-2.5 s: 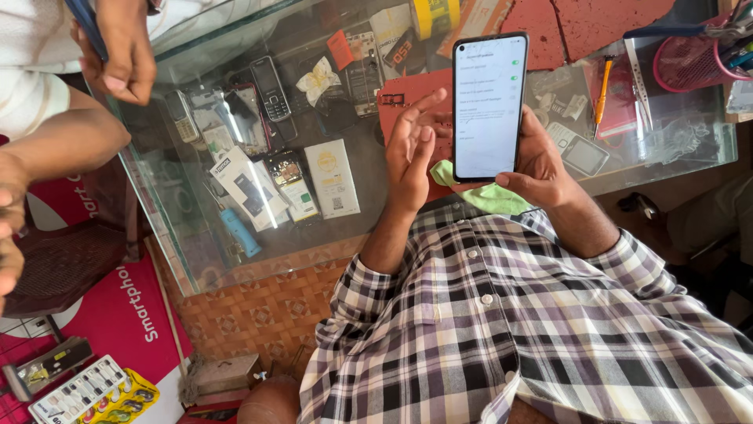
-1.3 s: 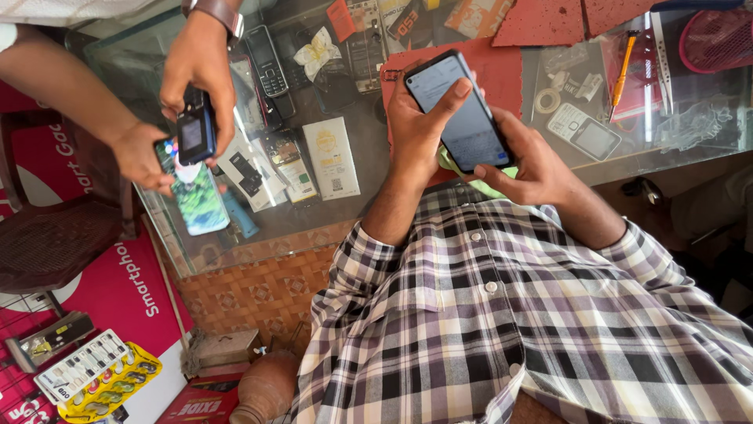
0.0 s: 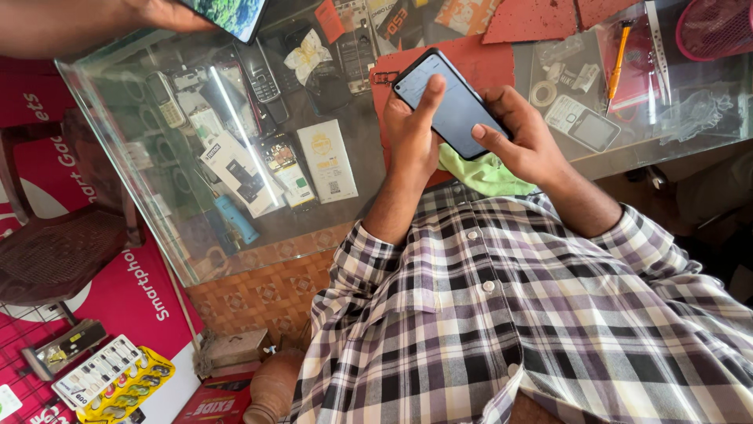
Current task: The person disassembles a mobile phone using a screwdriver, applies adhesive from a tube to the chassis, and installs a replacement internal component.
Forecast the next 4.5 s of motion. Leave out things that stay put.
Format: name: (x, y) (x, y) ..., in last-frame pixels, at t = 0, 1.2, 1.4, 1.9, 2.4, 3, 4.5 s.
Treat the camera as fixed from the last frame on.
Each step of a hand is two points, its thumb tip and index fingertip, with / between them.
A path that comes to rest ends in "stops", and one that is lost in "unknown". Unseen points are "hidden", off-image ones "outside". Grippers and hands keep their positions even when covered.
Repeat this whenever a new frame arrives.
orange precision screwdriver: (618, 64) (618, 64) (618, 64) (594, 82) (520, 121) (507, 117) (534, 94)
left hand: (435, 81)/(433, 71) (408, 79)/(405, 83) (405, 71)/(404, 75) (462, 120)/(447, 105) (483, 129)/(457, 108) (495, 119)/(479, 95) (488, 112)/(494, 94)
right hand: (476, 129)/(478, 106) (512, 117)/(511, 120) (605, 87)/(640, 54) (572, 91)/(613, 68) (512, 128)/(559, 119) (511, 119)/(529, 115) (528, 103)/(557, 90)

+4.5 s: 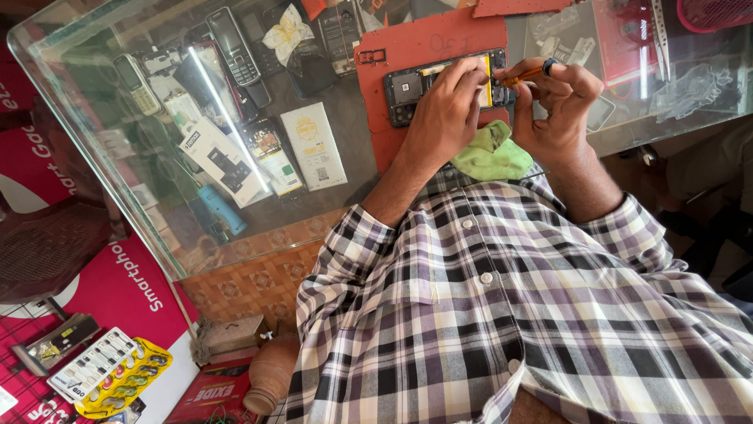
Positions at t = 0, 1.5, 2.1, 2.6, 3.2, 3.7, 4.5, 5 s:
left hand: (478, 93)/(484, 73) (497, 94)/(489, 86) (495, 93)/(488, 87) (498, 99)/(491, 90) (481, 99)/(495, 81) (482, 100)/(493, 84) (481, 91)/(489, 78) (484, 94)/(488, 80)

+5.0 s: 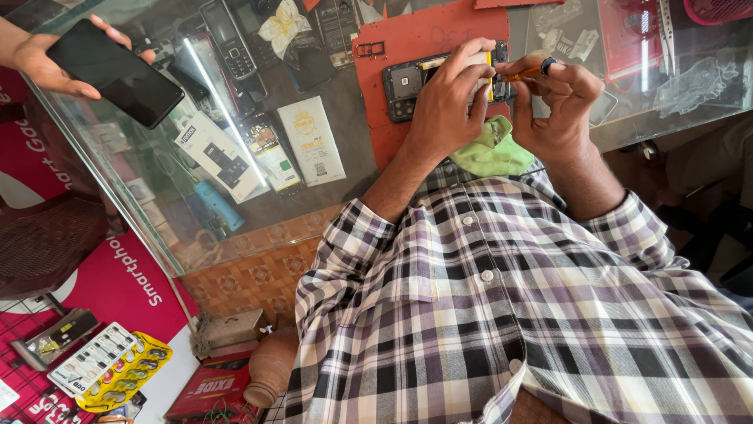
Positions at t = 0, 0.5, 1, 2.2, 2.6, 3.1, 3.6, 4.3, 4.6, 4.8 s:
orange precision screwdriver: (526, 73) (529, 75) (522, 82) (525, 88) (522, 88) (529, 86) (531, 84) (522, 96) stops
left hand: (485, 88)/(490, 74) (500, 89)/(488, 83) (502, 92)/(489, 90) (501, 101)/(498, 94) (499, 101)/(494, 94) (497, 106)/(496, 95) (500, 101)/(494, 98) (497, 101)/(496, 90) stops
right hand: (519, 80)/(550, 69) (521, 82)/(558, 70) (516, 87)/(547, 81) (521, 96)/(551, 86) (517, 95)/(543, 87) (526, 94)/(558, 82) (526, 94)/(559, 80) (517, 100)/(549, 99) stops

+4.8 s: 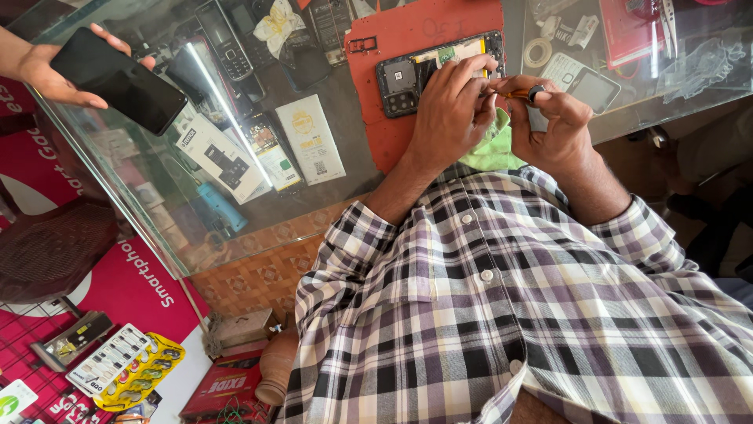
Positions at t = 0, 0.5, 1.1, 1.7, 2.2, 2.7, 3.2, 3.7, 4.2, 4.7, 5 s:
right hand: (511, 95)/(540, 93) (509, 95)/(540, 89) (515, 93)/(545, 84) (516, 93)/(546, 83) (513, 93)/(542, 84) (513, 92)/(544, 85) (511, 94)/(544, 85) (519, 92)/(555, 82) (504, 104)/(524, 97) (513, 95)/(540, 88) (512, 94)/(540, 84)

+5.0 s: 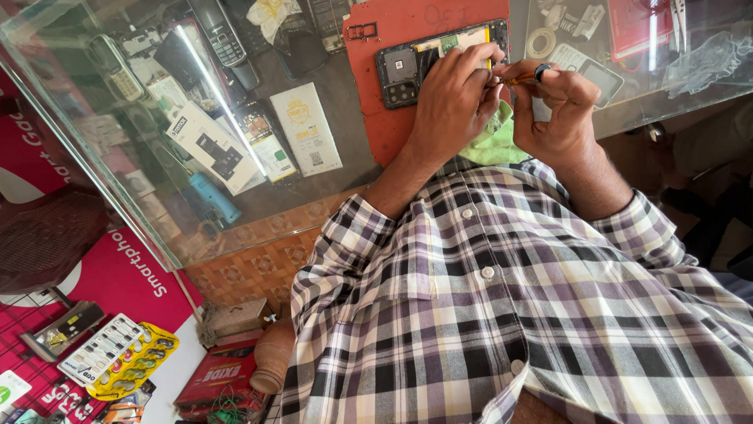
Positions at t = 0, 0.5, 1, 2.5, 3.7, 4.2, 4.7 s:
right hand: (516, 84)/(547, 74) (519, 82)/(548, 71) (518, 84)/(549, 75) (519, 84)/(551, 71) (517, 84)/(551, 72) (519, 85)/(551, 73) (527, 83)/(562, 70)

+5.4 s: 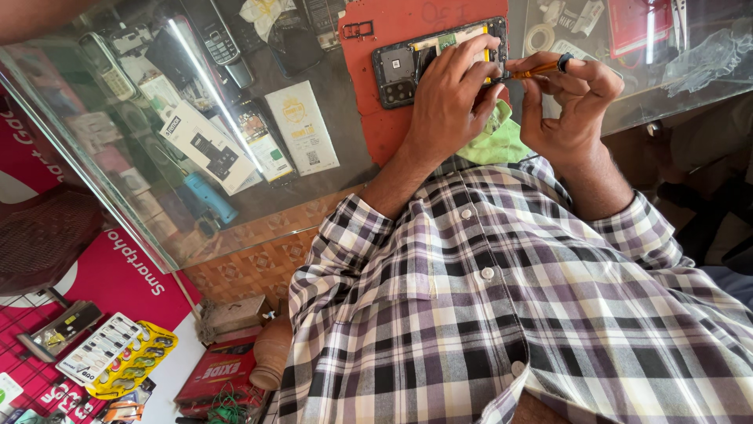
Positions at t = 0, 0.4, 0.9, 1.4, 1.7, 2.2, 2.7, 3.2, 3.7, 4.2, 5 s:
orange precision screwdriver: (535, 71) (537, 70) (545, 65) (467, 92) (422, 112) (413, 121) (380, 95) (383, 80) (385, 78) (389, 69) (392, 65)
left hand: (501, 89)/(492, 73) (502, 88)/(492, 73) (504, 87)/(497, 73) (427, 100)/(417, 97) (396, 122)/(384, 125) (396, 128)/(382, 130) (388, 95)/(373, 90) (376, 94)/(379, 78) (378, 96)/(381, 83) (377, 89)/(371, 76) (384, 90)/(376, 78)
right hand: (529, 80)/(566, 66) (529, 78)/(569, 64) (533, 73)/(578, 58) (455, 97)/(496, 91) (419, 118)/(449, 107) (409, 130)/(433, 116) (388, 91)/(389, 93) (394, 78)/(393, 77) (396, 76)/(395, 75) (399, 73)/(401, 58) (401, 75)/(406, 56)

